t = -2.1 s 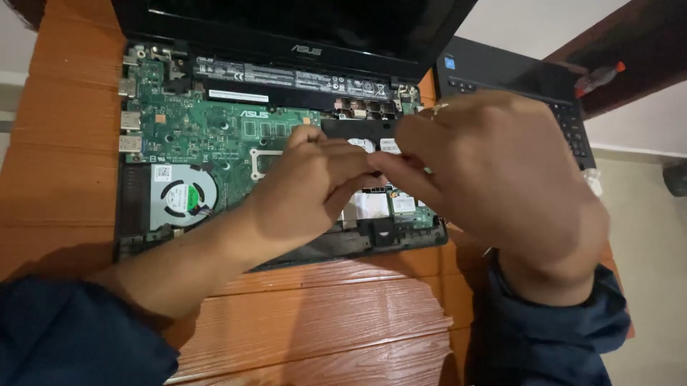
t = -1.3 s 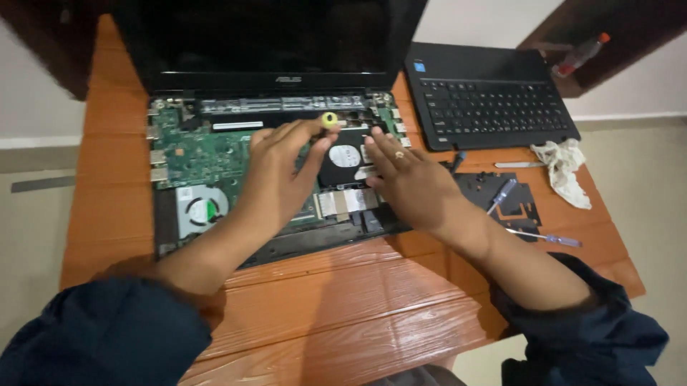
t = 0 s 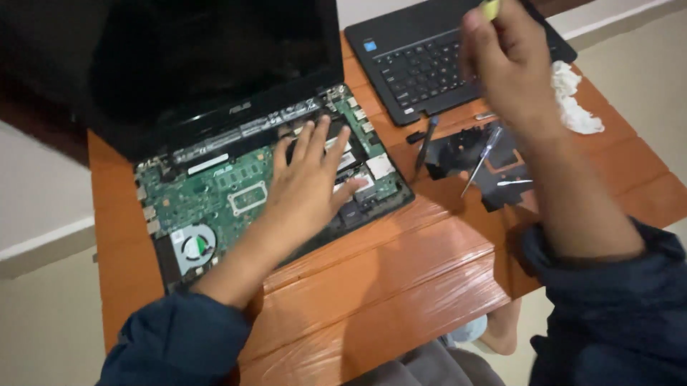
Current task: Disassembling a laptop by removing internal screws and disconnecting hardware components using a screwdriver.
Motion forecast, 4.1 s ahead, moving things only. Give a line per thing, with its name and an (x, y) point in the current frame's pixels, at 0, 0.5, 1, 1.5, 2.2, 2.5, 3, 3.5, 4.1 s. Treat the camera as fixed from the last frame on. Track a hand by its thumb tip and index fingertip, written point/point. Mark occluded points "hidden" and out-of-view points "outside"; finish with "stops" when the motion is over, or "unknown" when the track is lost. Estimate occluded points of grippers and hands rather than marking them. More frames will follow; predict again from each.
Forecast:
black screwdriver with yellow cap: (485, 15) (481, 108) (482, 108) (460, 89) (353, 93) (322, 105) (316, 118) (315, 122) (316, 115)
left hand: (364, 181)/(346, 130) (389, 227)/(395, 182) (385, 220)/(381, 227) (381, 220)/(381, 218) (340, 171)/(332, 139) (340, 172)/(330, 139) (339, 171)/(328, 140) (337, 170)/(325, 141) (338, 172)/(330, 146)
right hand: (471, 17)/(476, 45) (476, 120)/(482, 120) (480, 120)/(478, 112) (463, 103)/(469, 98) (355, 102)/(362, 105) (326, 110)/(330, 112) (324, 118)/(325, 115) (330, 102)/(322, 111) (325, 114)/(322, 109)

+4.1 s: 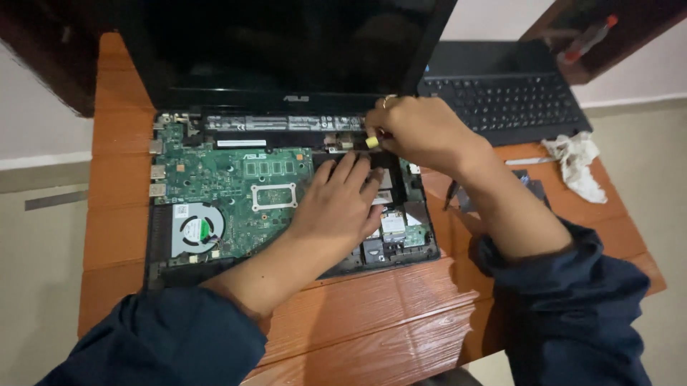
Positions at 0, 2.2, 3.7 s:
black screwdriver with yellow cap: (376, 139) (552, 79) (486, 258)
open ASUS laptop with exposed motherboard: (293, 139) (295, 154) (312, 111)
left hand: (379, 206)/(379, 176) (175, 235)/(156, 222) (54, 66)/(76, 34)
right hand: (384, 142)/(384, 136) (501, 45)/(537, 94) (451, 222)/(456, 223)

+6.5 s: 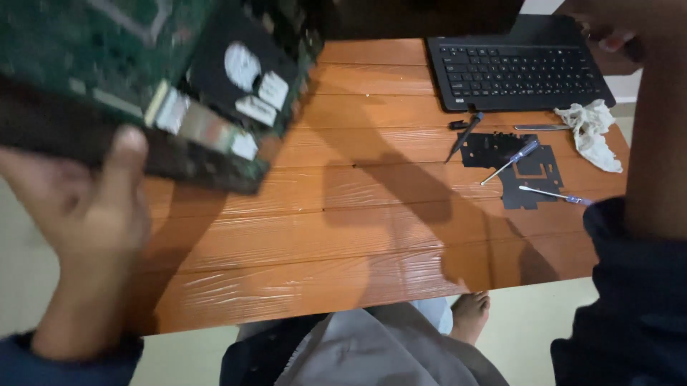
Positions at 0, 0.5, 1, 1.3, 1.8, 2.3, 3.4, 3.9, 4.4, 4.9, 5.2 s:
black screwdriver with yellow cap: hidden hidden outside (463, 132) (452, 133) (472, 73) (520, 44) (467, 78) (444, 91) (439, 95) (438, 98)
open ASUS laptop with exposed motherboard: (220, 48) (269, 113) (297, 116) (299, 116) (294, 109) (313, 105) (315, 97) stops
left hand: (128, 131)/(40, 99) (273, 230)/(198, 218) (309, 236)/(256, 234) (313, 234)/(265, 224) (306, 232)/(254, 224) (312, 232)/(261, 215) (353, 246)/(380, 211) (382, 136)/(389, 134) (360, 137)/(398, 123) (369, 145)/(400, 127) (372, 142)/(401, 132)

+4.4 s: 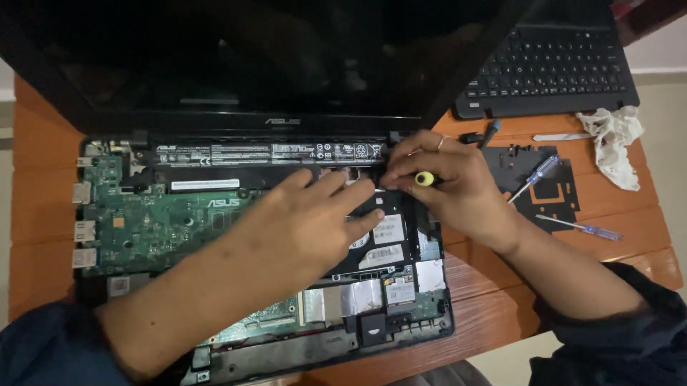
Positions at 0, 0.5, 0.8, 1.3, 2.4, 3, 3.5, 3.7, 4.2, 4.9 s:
black screwdriver with yellow cap: (426, 179) (421, 181) (419, 184) (425, 184) (428, 205) (421, 201) (411, 210) (414, 217) (418, 214) (402, 217)
left hand: (329, 230)/(374, 212) (341, 236)/(377, 214) (344, 236)/(378, 224) (343, 232)/(376, 222) (343, 234)/(375, 219) (339, 239)/(372, 226) stops
right hand: (388, 185)/(382, 178) (383, 187)/(380, 179) (388, 185)/(378, 181) (389, 179)/(382, 176) (389, 189)/(389, 161) (394, 184)/(404, 164) (398, 180)/(389, 165) (410, 176)/(381, 175) (395, 182)/(385, 173) (408, 176)/(378, 179)

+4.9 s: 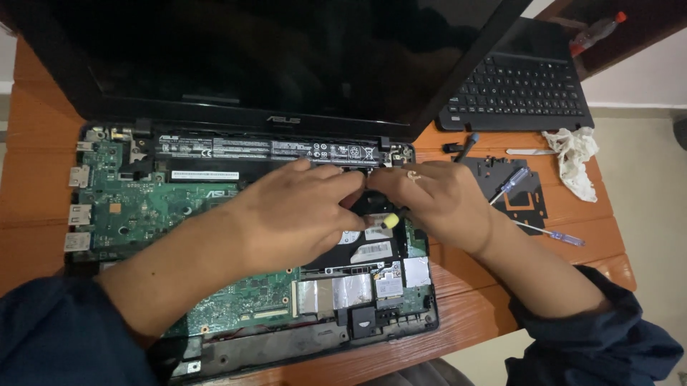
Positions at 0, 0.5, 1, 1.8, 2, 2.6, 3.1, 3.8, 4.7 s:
black screwdriver with yellow cap: (396, 218) (406, 202) (480, 142) (427, 169) (425, 172) (425, 171) (423, 176) (420, 170) (428, 178)
left hand: (336, 234)/(363, 226) (336, 239)/(367, 228) (333, 236)/(365, 227) (349, 229)/(363, 222) (348, 229)/(363, 222) (348, 229)/(362, 224) (349, 230)/(364, 224) (389, 197)/(399, 159) (373, 265)/(385, 220)
right hand: (402, 180)/(375, 180) (388, 181)/(379, 169) (480, 132)/(451, 140) (418, 180)/(408, 168) (416, 184)/(407, 172) (415, 183)/(410, 170) (406, 187)/(409, 172) (391, 160)/(402, 182) (413, 172)/(426, 159)

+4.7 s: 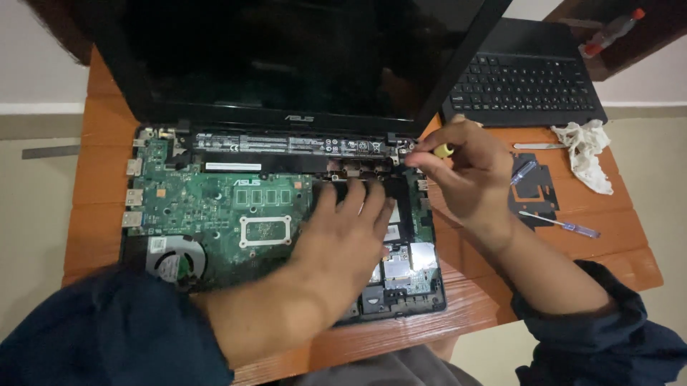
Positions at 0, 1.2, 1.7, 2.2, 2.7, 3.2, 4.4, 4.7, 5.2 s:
black screwdriver with yellow cap: (421, 159) (417, 159) (421, 155) (405, 164) (416, 163) (406, 155) (410, 161) (397, 159) (409, 161)
left hand: (376, 244)/(387, 203) (375, 226)/(389, 213) (399, 177)/(391, 165) (402, 174)/(407, 162) (376, 215)/(376, 194) (362, 221)/(370, 197) (392, 179)/(388, 170) (384, 172)/(395, 167) (369, 205)/(367, 202)
right hand: (408, 154)/(418, 142) (393, 151)/(419, 160) (393, 142)/(420, 170) (420, 152)/(421, 136) (420, 152)/(438, 141) (423, 146)/(415, 123) (399, 140)/(421, 158) (419, 161)/(401, 134) (407, 156)/(443, 152)

